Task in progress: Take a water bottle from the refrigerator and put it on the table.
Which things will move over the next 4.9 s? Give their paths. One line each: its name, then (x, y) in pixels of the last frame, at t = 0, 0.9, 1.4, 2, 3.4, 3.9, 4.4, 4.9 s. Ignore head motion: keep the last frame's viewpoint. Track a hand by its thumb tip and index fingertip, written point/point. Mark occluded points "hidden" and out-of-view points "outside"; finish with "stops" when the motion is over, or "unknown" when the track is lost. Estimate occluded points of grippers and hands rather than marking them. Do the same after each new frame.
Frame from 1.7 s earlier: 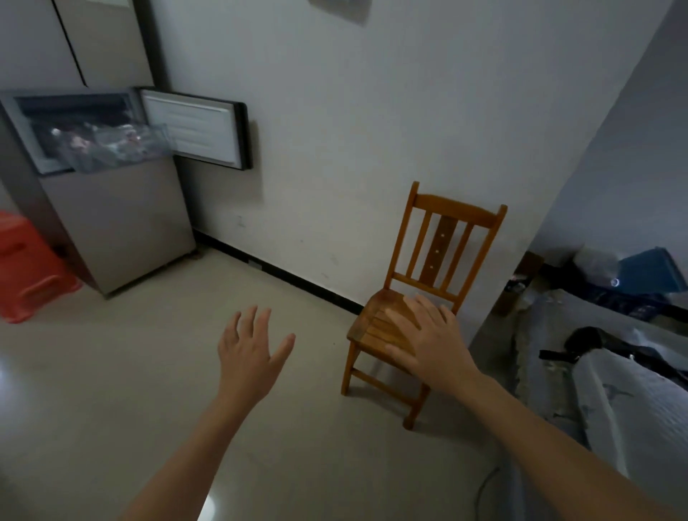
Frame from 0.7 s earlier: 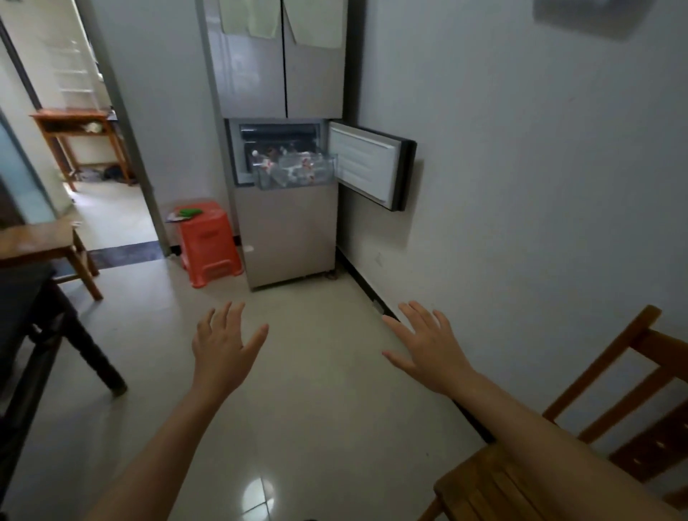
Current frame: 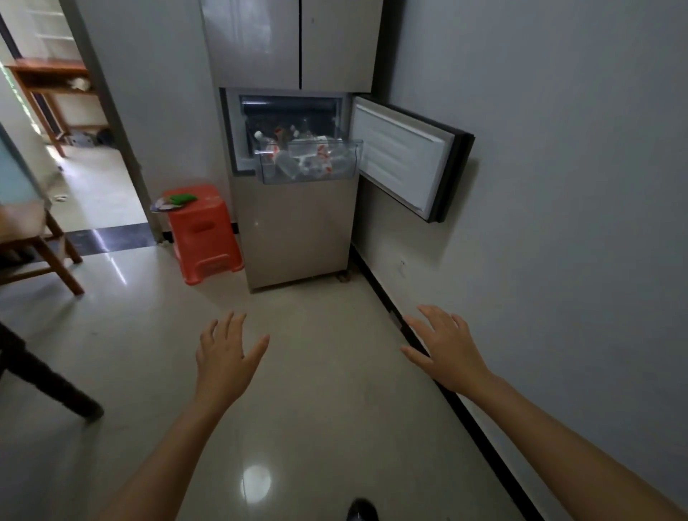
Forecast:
clear water bottle with red and white label: hidden hidden (316, 141) (316, 141) (314, 138) (305, 114) (313, 123) (319, 125)
left hand: (262, 333)/(239, 311) (282, 197)/(260, 195) (266, 165)/(252, 159) (280, 142)/(266, 144) (274, 137)/(266, 146) (274, 139)/(267, 146) (281, 144)/(255, 142) (279, 150)/(264, 155)
right hand: (402, 334)/(410, 329) (355, 195)/(355, 196) (318, 160)/(321, 157) (321, 137)/(321, 136) (321, 135)/(327, 136) (314, 117)/(312, 103) (330, 131)/(321, 115) (324, 127)/(328, 117)

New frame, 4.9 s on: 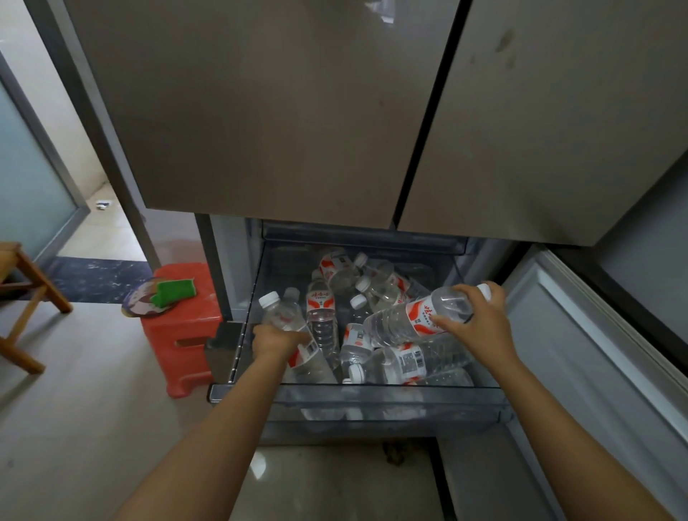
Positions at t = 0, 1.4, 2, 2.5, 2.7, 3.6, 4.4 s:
clear water bottle with red and white label: (421, 317) (403, 303) (289, 324) (133, 441) (101, 482) outside hidden
clear water bottle with red and white label: (298, 346) (284, 308) (136, 341) outside outside outside hidden
left hand: (308, 337)/(275, 332) (305, 304)/(252, 270) (146, 319)/(59, 285) (3, 486)/outside outside unknown
right hand: (434, 318)/(452, 289) (394, 288)/(443, 257) (277, 323)/(276, 217) (103, 441)/(66, 329) (76, 485)/(31, 380) outside unknown

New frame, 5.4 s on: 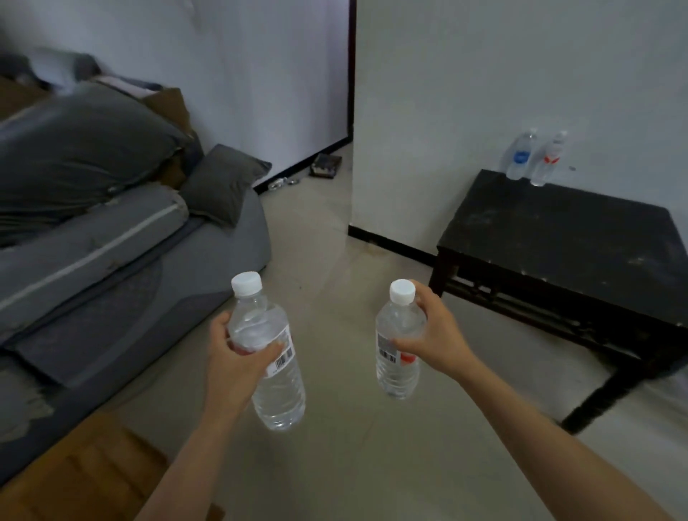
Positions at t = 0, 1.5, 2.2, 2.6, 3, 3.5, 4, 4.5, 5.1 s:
clear water bottle with red and white label: (400, 342) (361, 183) (391, 137) (422, 148) (471, 149) (514, 162) (558, 165) (582, 172) (610, 167)
clear water bottle with red and white label: (267, 352) (292, 169) (346, 134) (385, 142) (429, 138) (466, 146) (530, 155) (576, 159) (579, 165)
left hand: (291, 341)/(245, 308) (302, 161)/(287, 150) (353, 129)/(344, 117) (393, 138)/(389, 127) (435, 134)/(433, 122) (473, 145)/(474, 131) (533, 157)/(539, 141) (576, 159)/(579, 152) (578, 168)/(586, 153)
right hand: (384, 338)/(396, 283) (351, 174)/(367, 152) (385, 131)/(397, 112) (418, 141)/(435, 123) (467, 140)/(489, 123) (511, 152)/(538, 138) (557, 154)/(587, 142) (580, 161)/(613, 153) (606, 158)/(637, 149)

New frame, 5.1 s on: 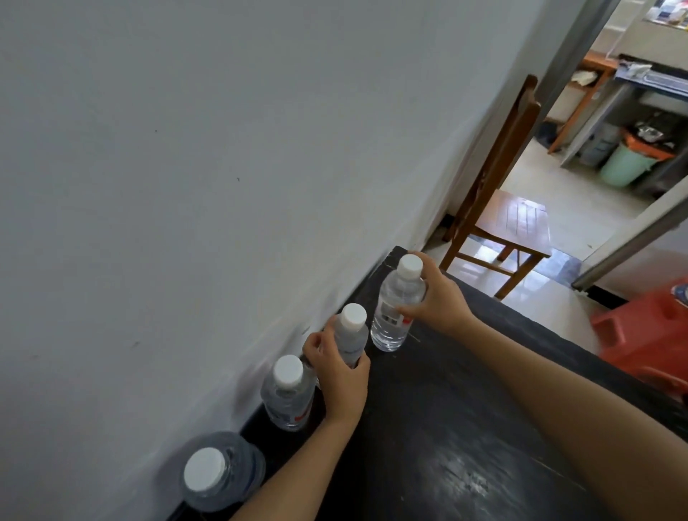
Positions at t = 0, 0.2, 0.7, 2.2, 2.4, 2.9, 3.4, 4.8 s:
clear water bottle with red and white label: (397, 305) (374, 284) (368, 292) (364, 293) (364, 293) (364, 293) hidden hidden
clear water bottle with red and white label: (347, 342) (343, 333) (333, 329) (327, 332) (327, 332) (327, 332) hidden hidden
left hand: (363, 354)/(335, 314) (359, 343)/(332, 305) (354, 338)/(314, 307) outside/(429, 492) outside outside unknown
right hand: (390, 306)/(406, 253) (366, 284)/(381, 237) (361, 299)/(380, 251) outside outside unknown

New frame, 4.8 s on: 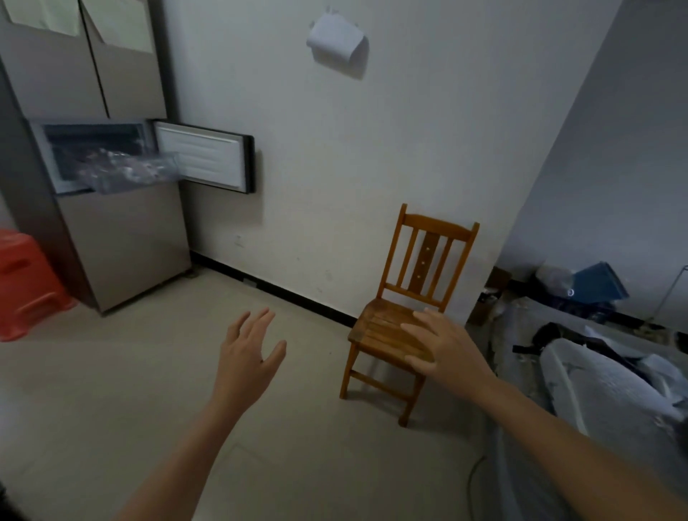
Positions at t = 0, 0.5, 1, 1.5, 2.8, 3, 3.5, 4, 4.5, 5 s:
left hand: (287, 340)/(269, 314) (315, 274)/(300, 257) (298, 245)/(283, 229) (232, 221)/(218, 209) (173, 180)/(152, 171) (151, 174)/(130, 170) (135, 177)/(120, 173) (127, 157)/(111, 158) (116, 157)/(107, 160) (102, 157)/(95, 162)
right hand: (408, 363)/(405, 333) (388, 279)/(382, 261) (366, 247)/(360, 241) (303, 212)/(300, 212) (228, 182)/(221, 176) (206, 176)/(200, 171) (177, 169)/(170, 160) (156, 158)/(148, 150) (144, 150)/(136, 153) (141, 163)/(128, 159)

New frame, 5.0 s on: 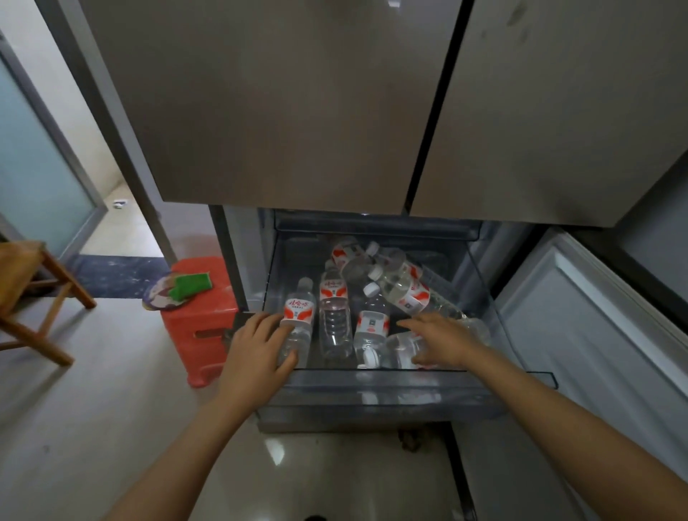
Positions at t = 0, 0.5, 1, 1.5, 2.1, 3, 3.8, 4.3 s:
clear water bottle with red and white label: (419, 347) (419, 348) (433, 299) (485, 328) (481, 331) (484, 330) (407, 256) (228, 340)
clear water bottle with red and white label: (414, 298) (414, 298) (414, 298) (418, 300) (420, 300) (405, 301) (287, 264) outside
left hand: (294, 348)/(287, 334) (297, 350)/(286, 336) (345, 318)/(337, 315) (430, 281)/(409, 289) (418, 260)/(380, 291) (423, 290)/(383, 263) (321, 275)/(249, 204) (65, 470)/outside
right hand: (410, 356)/(395, 316) (415, 371)/(382, 337) (435, 328)/(443, 277) (469, 332)/(504, 296) (463, 336)/(497, 302) (470, 333)/(501, 298) (388, 275)/(422, 200) (212, 359)/(186, 251)

